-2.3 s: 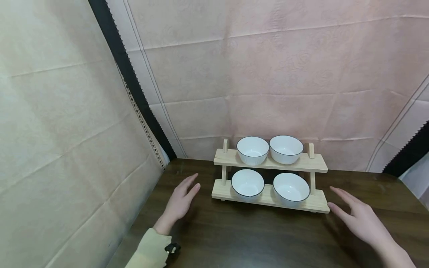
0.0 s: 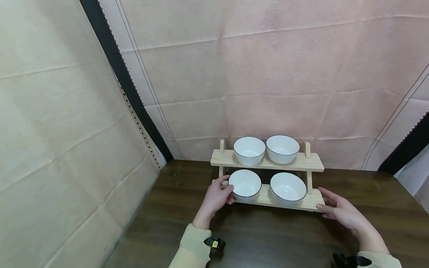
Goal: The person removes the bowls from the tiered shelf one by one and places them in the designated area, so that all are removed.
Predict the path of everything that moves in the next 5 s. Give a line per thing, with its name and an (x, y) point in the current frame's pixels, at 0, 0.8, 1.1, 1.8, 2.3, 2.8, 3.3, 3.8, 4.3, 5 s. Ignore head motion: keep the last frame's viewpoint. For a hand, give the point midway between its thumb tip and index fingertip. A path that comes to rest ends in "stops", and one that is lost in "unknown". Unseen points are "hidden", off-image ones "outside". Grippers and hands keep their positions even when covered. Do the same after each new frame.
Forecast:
white bowl with dark rim: (245, 185) (243, 186) (242, 186) (250, 197) (267, 214) (289, 231) (304, 232) (310, 235) (315, 239) (314, 237)
left hand: (231, 181) (229, 182) (228, 182) (236, 188) (253, 203) (273, 217) (287, 219) (293, 221) (298, 224) (297, 221)

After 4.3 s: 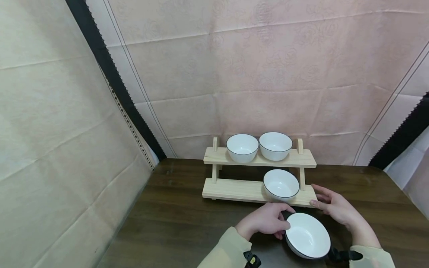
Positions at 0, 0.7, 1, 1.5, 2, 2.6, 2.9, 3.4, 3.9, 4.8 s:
left hand: (291, 220) (290, 218) (290, 217) (290, 217) (289, 214) (283, 199) (274, 180) (268, 175) (267, 178) (266, 178)

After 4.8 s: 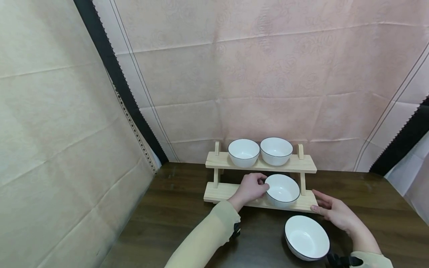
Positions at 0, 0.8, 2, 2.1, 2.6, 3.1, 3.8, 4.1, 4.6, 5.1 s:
white bowl with dark rim: (282, 191) (282, 191) (280, 190) (279, 189) (274, 196) (271, 212) (265, 227) (264, 231) stops
left hand: (267, 182) (267, 182) (265, 182) (264, 182) (259, 189) (256, 201) (254, 212) (253, 215) stops

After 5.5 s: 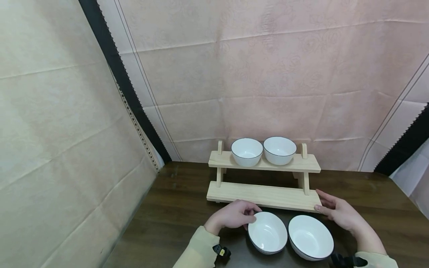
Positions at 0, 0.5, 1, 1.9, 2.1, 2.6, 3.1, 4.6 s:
left hand: (258, 217) (258, 216) (257, 216) (258, 217) (258, 217) (257, 216) (256, 213) (230, 158)

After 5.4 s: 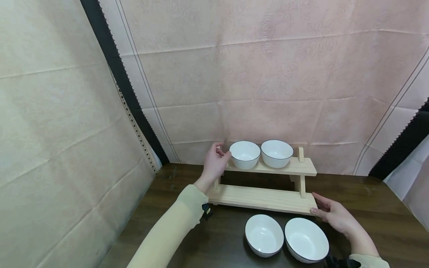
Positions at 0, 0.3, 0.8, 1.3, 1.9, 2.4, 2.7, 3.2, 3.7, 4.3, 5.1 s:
white bowl with dark rim: (245, 154) (245, 154) (245, 154) (245, 154) (244, 154) (244, 155) (245, 155) (245, 157) (246, 160) (242, 167) (237, 193)
left hand: (226, 148) (230, 147) (232, 148) (234, 150) (233, 147) (234, 149) (233, 150) (233, 151) (233, 152) (231, 156) (228, 180)

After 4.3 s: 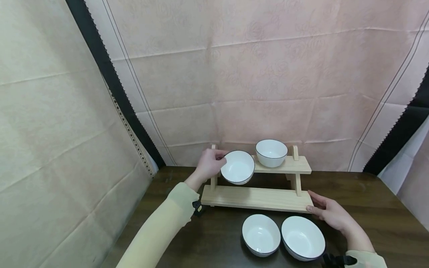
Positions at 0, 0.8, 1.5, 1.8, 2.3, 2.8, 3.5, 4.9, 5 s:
white bowl with dark rim: (237, 167) (233, 194) (220, 212) (216, 216) (214, 224) (219, 228) (223, 231) stops
left hand: (226, 157) (223, 181) (212, 198) (208, 202) (207, 209) (213, 211) (217, 214) stops

